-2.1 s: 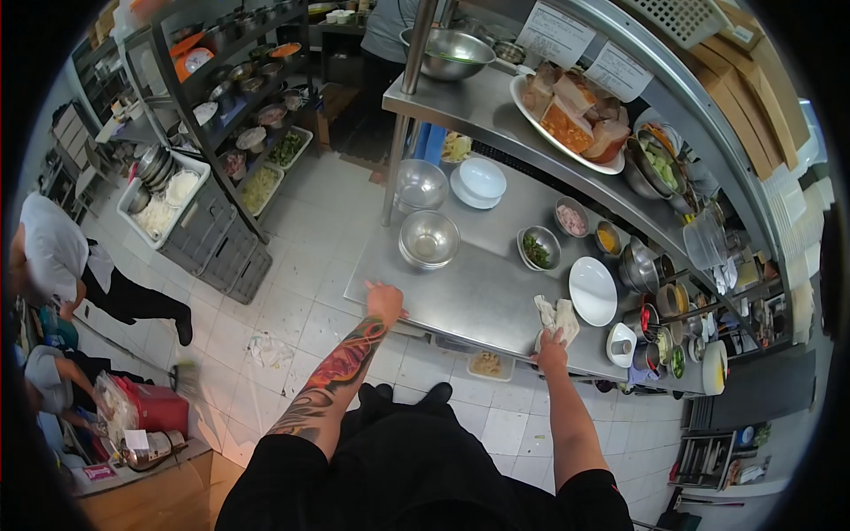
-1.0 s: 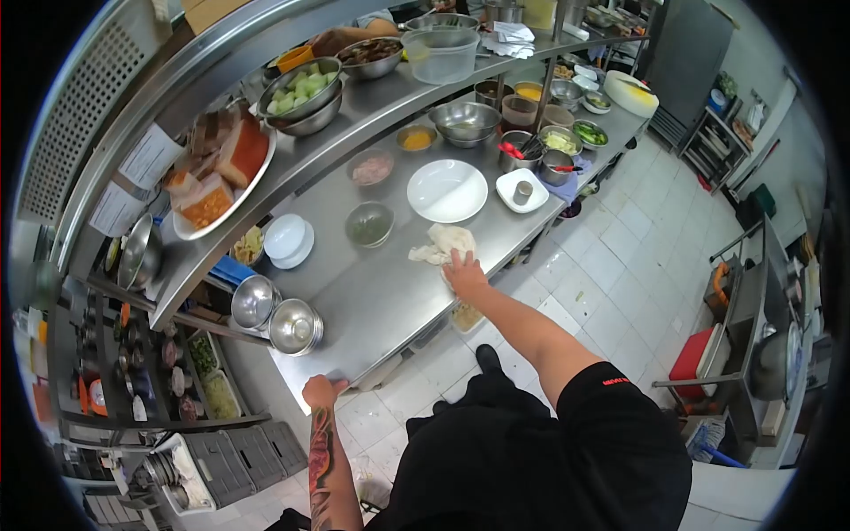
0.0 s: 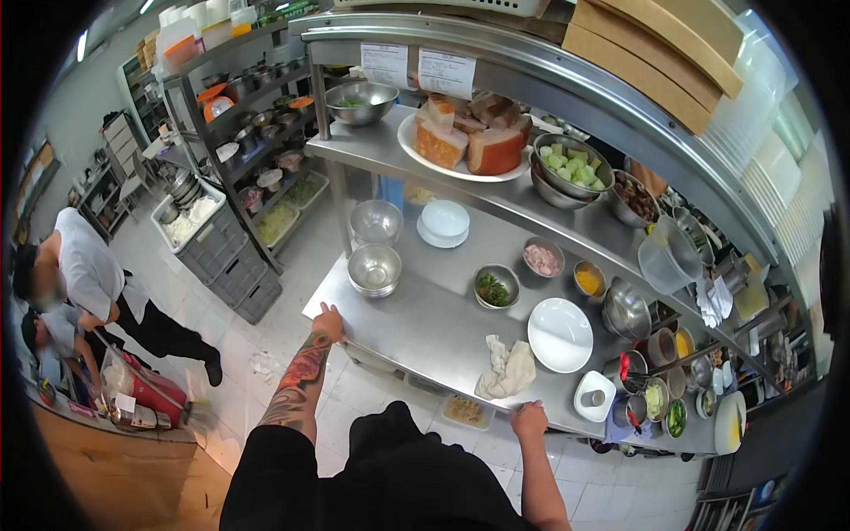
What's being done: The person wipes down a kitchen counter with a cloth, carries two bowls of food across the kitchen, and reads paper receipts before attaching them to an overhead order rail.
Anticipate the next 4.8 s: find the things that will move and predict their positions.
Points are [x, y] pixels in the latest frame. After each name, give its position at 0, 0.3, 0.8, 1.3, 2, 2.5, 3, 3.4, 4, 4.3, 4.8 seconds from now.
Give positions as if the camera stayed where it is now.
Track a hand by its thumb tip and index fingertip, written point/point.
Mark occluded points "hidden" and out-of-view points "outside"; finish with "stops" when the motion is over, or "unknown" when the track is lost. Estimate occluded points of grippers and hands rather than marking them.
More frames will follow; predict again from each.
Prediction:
clear plastic tub: [668, 258] [668, 258] [668, 258] [668, 258] [668, 258] [668, 258] [668, 258] [668, 258] [671, 257] [669, 262] [666, 326]
right hand: [512, 411]/[527, 406] [511, 409]/[525, 408] [514, 409]/[529, 406] [519, 407]/[519, 408] [518, 407]/[519, 407] [519, 408]/[521, 409] [518, 409]/[519, 409] [521, 390]/[524, 392] [680, 281]/[702, 268] [676, 290]/[688, 285] [678, 374]/[684, 371]

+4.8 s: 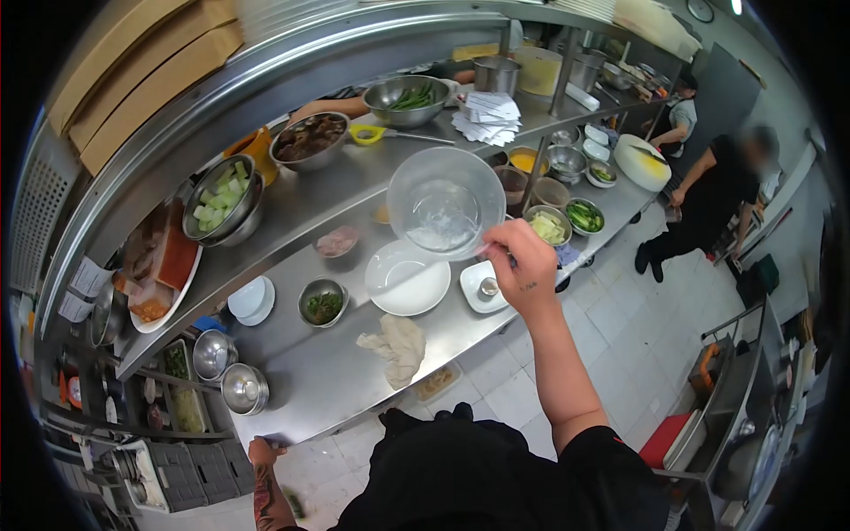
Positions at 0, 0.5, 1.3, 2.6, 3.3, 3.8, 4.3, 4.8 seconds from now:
clear plastic tub: [445, 203] [512, 344] hidden [351, 355] hidden hidden hidden hidden
left hand: [286, 448]/[267, 443] [300, 445]/[288, 437] [287, 447]/[272, 438] [313, 376]/[310, 342] [340, 416]/[313, 374] [315, 439]/[288, 416] [329, 435]/[310, 410] [344, 436]/[329, 416]
right hand: [492, 242]/[493, 235] [547, 373]/[549, 369] [581, 448]/[574, 450] [376, 364]/[379, 327] unknown

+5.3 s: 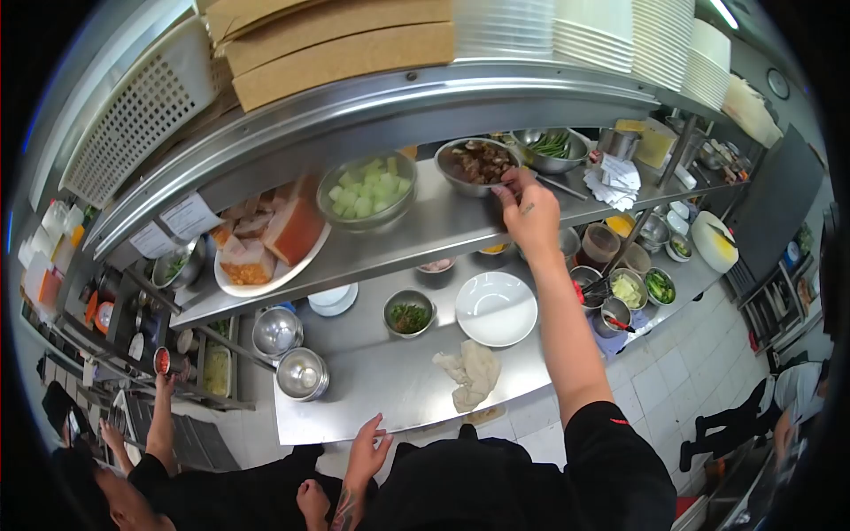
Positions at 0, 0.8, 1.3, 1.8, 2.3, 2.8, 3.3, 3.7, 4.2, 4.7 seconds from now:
left hand: [391, 434]/[379, 412] [401, 436]/[385, 414] [392, 453]/[371, 432] [379, 452]/[359, 429] [384, 450]/[370, 429] [415, 451]/[400, 430] [418, 465]/[413, 448] [409, 468]/[405, 457] outside [433, 483]/[426, 478]
right hand: [500, 184]/[508, 177] [423, 135]/[426, 111] unknown

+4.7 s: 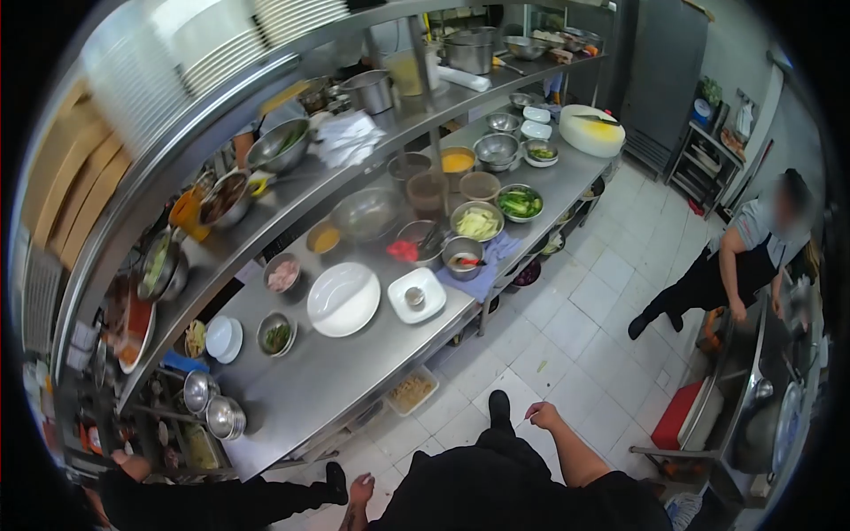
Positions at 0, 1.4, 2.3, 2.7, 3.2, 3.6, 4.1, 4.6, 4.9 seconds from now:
small steel bowl with white residue: [502, 123] [502, 123] [502, 123] [494, 131] [563, 180] [599, 260] [580, 351] [557, 410] [535, 450]
small empty steel bowl: [523, 100] [523, 100] [523, 100] hidden hidden hidden [559, 172] [460, 361] [239, 400]
left hand: [374, 475]/[370, 473] [464, 316]/[459, 320] [545, 108]/[537, 113] [492, 129]/[487, 130] [584, 167]/[572, 170] [628, 243]/[620, 243] [618, 327]/[606, 335] [587, 397]/[578, 404] [560, 437]/[553, 443]
right hand: [531, 417]/[526, 413] [598, 298]/[596, 306] [648, 274]/[644, 276] [617, 119]/[613, 123] [532, 101]/[535, 103] [538, 101]/[541, 96] [569, 162]/[566, 165] [463, 327]/[468, 327] [254, 373]/[257, 379]

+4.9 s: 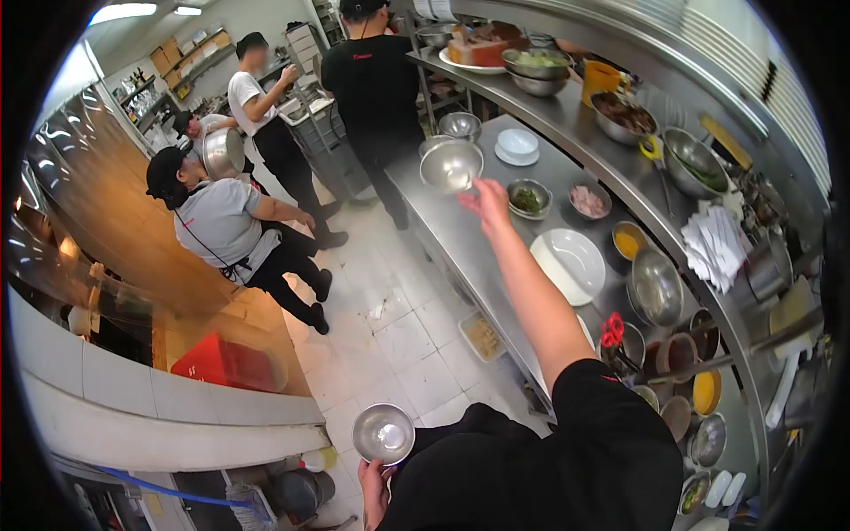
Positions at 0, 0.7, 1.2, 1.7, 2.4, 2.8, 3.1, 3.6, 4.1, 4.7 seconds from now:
small steel bowl with white residue: [384, 434] [432, 261] [440, 153] stops
small empty steel bowl: [452, 166] [421, 140] hidden hidden hidden hidden hidden hidden hidden hidden
left hand: [382, 457]/[380, 449] [372, 273]/[379, 260] [368, 321]/[373, 314] [401, 344]/[406, 331] [495, 476]/[501, 463] [466, 444]/[468, 430] [570, 462]/[583, 445] [596, 456]/[597, 441] [599, 450]/[599, 441] [448, 513]/[433, 495]
right hand: [473, 177]/[470, 181] [440, 236]/[440, 239] [434, 202]/[431, 204] [481, 526]/[476, 529] outside outside outside outside outside outside

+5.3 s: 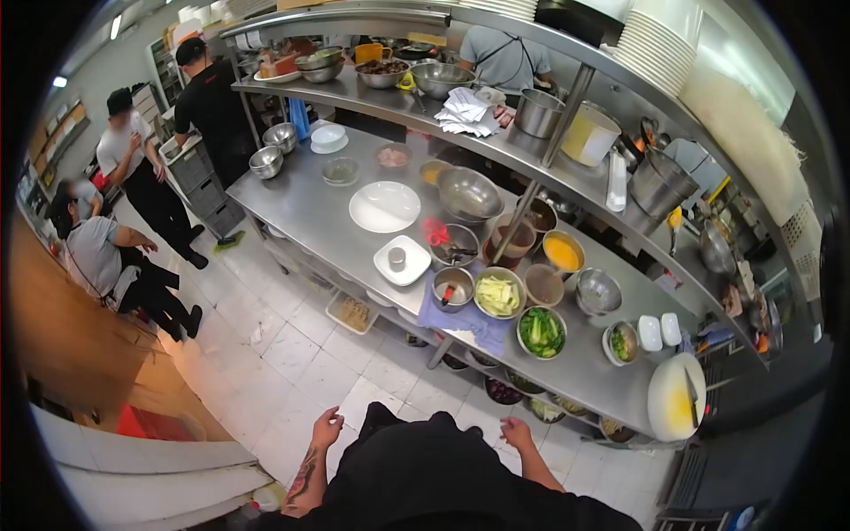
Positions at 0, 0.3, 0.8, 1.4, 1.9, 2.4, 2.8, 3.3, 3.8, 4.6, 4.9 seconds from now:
left hand: [343, 419]/[338, 408] [294, 461]/[292, 459] [307, 459]/[308, 460] [272, 388]/[268, 386] [272, 333]/[270, 328] [316, 324]/[318, 321] [324, 393]/[317, 390] [473, 413]/[478, 410] [614, 359]/[608, 362] [574, 415]/[560, 407] [504, 458]/[478, 447]
right hand: [501, 423]/[500, 417] [437, 385]/[433, 376] [372, 338]/[370, 331] [346, 300]/[346, 294] [398, 348]/[405, 346] [356, 508]/[356, 513] [459, 496]/[467, 489] [542, 479]/[547, 468] outside [620, 490]/[616, 491] [619, 470]/[614, 470]

